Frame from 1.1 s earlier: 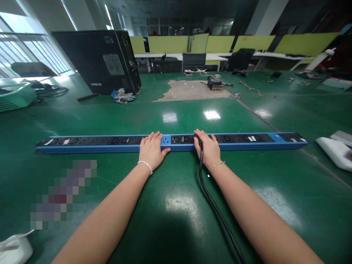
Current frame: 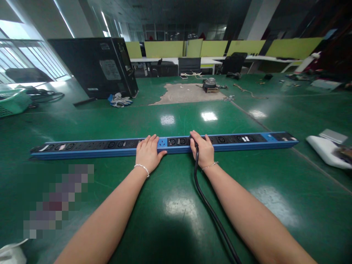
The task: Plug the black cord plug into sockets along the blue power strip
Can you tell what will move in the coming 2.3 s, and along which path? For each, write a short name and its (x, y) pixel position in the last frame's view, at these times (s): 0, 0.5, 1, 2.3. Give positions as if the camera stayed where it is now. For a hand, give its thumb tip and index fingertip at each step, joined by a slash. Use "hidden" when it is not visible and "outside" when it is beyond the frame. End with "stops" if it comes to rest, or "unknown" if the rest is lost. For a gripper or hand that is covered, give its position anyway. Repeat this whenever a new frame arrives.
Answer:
black cord plug: (195, 141) (241, 137) (238, 136) (235, 139)
right hand: (192, 139)/(188, 132) (239, 134)/(236, 130) (235, 134)/(233, 129) (232, 140)/(231, 132)

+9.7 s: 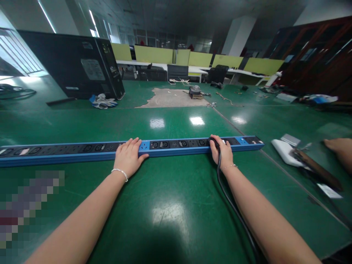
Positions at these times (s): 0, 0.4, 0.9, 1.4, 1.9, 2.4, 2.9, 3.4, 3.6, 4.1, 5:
black cord plug: (214, 142) (214, 142) (210, 137) (179, 140) (176, 141) (176, 144) (178, 146) (177, 148) (178, 147) (176, 144) (139, 140)
left hand: (146, 153)/(142, 141) (146, 153)/(142, 141) (147, 154)/(142, 141) (147, 154)/(142, 141) (147, 153)/(143, 141) (147, 153)/(143, 140) (167, 150)/(167, 137) (175, 148)/(179, 139) (176, 145)/(178, 140) (175, 142)/(178, 137) (142, 142)/(142, 135)
right hand: (211, 142)/(209, 137) (211, 142)/(210, 137) (212, 135)/(210, 132) (176, 138)/(175, 135) (172, 139)/(173, 136) (173, 144)/(174, 138) (174, 150)/(175, 137) (177, 152)/(176, 139) (178, 151)/(177, 140) (176, 151)/(177, 139) (174, 153)/(177, 140)

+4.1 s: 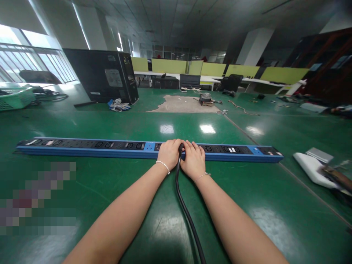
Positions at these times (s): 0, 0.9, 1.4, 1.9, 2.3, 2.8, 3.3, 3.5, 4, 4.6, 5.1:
black cord plug: (181, 148) (145, 141) (148, 147) (148, 146) (115, 133) (115, 143) (115, 145) (114, 146) (113, 136) (147, 145) (147, 147)
left hand: (180, 146)/(183, 142) (148, 144)/(148, 137) (152, 148)/(152, 143) (152, 148)/(152, 142) (119, 135)/(116, 128) (119, 145)/(118, 138) (119, 147)/(118, 139) (119, 147)/(119, 140) (119, 139)/(115, 132) (150, 146)/(150, 140) (151, 149)/(151, 142)

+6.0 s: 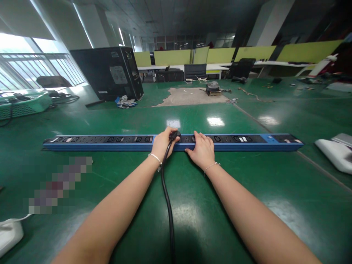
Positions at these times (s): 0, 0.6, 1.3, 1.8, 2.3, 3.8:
black cord plug: (174, 136) (185, 134) (190, 139) (187, 141) (189, 139) (237, 135)
left hand: (177, 138)/(175, 131) (189, 135)/(186, 130) (189, 137)/(188, 134) (185, 143)/(188, 135) (183, 146)/(184, 132) (187, 147)/(182, 137)
right hand: (187, 148)/(194, 133) (187, 149)/(193, 133) (188, 148)/(192, 133) (187, 148)/(186, 131) (185, 141)/(186, 131) (235, 133)/(232, 128)

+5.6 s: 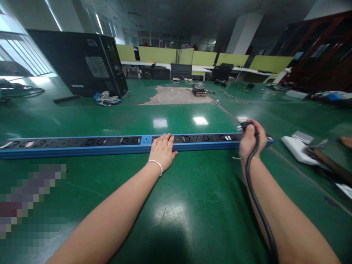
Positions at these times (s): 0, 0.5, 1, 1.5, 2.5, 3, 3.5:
black cord plug: (246, 127) (248, 135) (246, 135) (244, 136) (263, 134) (253, 135) (254, 136)
right hand: (250, 129)/(248, 122) (248, 134)/(246, 130) (244, 136)/(241, 132) (242, 137)/(240, 132) (269, 131)/(267, 126) (252, 134)/(250, 131) (252, 142)/(254, 131)

